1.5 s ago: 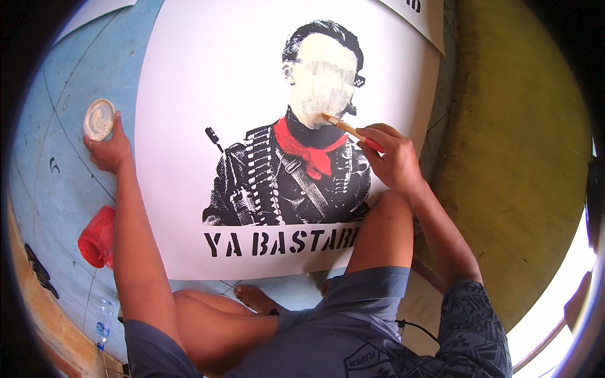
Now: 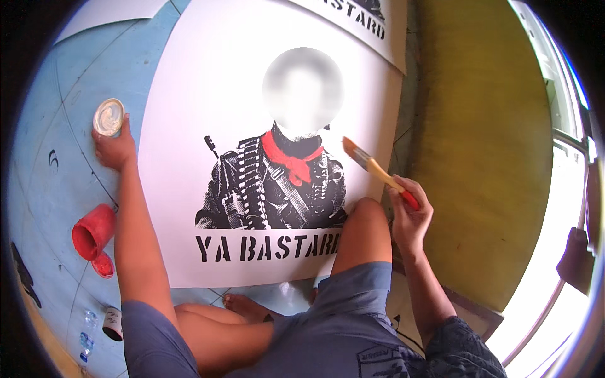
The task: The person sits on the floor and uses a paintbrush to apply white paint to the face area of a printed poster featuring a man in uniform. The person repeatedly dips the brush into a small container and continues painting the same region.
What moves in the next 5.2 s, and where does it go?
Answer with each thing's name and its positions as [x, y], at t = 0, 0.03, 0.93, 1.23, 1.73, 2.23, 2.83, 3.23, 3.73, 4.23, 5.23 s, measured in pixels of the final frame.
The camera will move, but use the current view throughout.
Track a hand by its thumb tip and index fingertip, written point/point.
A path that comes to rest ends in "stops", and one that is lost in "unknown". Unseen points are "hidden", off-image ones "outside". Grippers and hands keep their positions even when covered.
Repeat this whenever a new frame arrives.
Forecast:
wooden paintbrush with red handle tip: [377, 170] [384, 172] [449, 165] [471, 166] [217, 164] outside outside outside outside outside [77, 338]
shallow round lid of cream-white paint: [109, 117] [109, 116] [108, 111] [120, 112] [112, 122] stops
left hand: [126, 115]/[93, 129] [124, 116]/[92, 131] [124, 111]/[93, 118] [145, 95]/[118, 96] [254, 175]/[255, 150] outside outside [251, 335]/[249, 313] [272, 299]/[269, 282] [252, 316]/[246, 292] [95, 352]/[90, 346]
right hand: [385, 188]/[387, 176] [396, 194]/[397, 182] [455, 200]/[447, 195] [469, 194]/[463, 187] [268, 200]/[262, 171] [309, 143]/[331, 114] [308, 144]/[330, 114] [310, 144]/[330, 114] [331, 133]/[343, 109] [392, 139]/[401, 121] [362, 231]/[356, 204]

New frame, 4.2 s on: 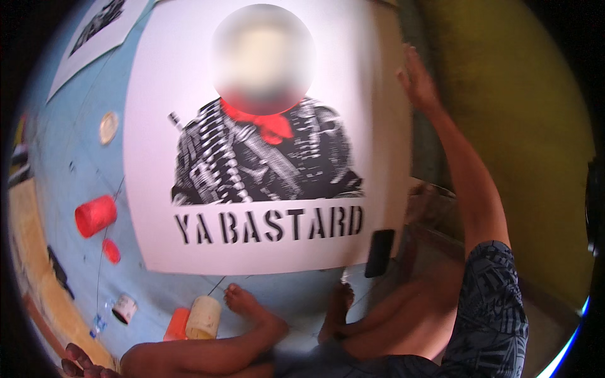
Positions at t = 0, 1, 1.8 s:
wooden paintbrush with red handle tip: [86, 353] [64, 303] [125, 326]
left hand: [189, 303]/[194, 275] [76, 318]/[75, 314] [123, 328]/[120, 329]
right hand: [396, 74]/[399, 51] [369, 192]/[346, 149] [376, 186]/[354, 154]

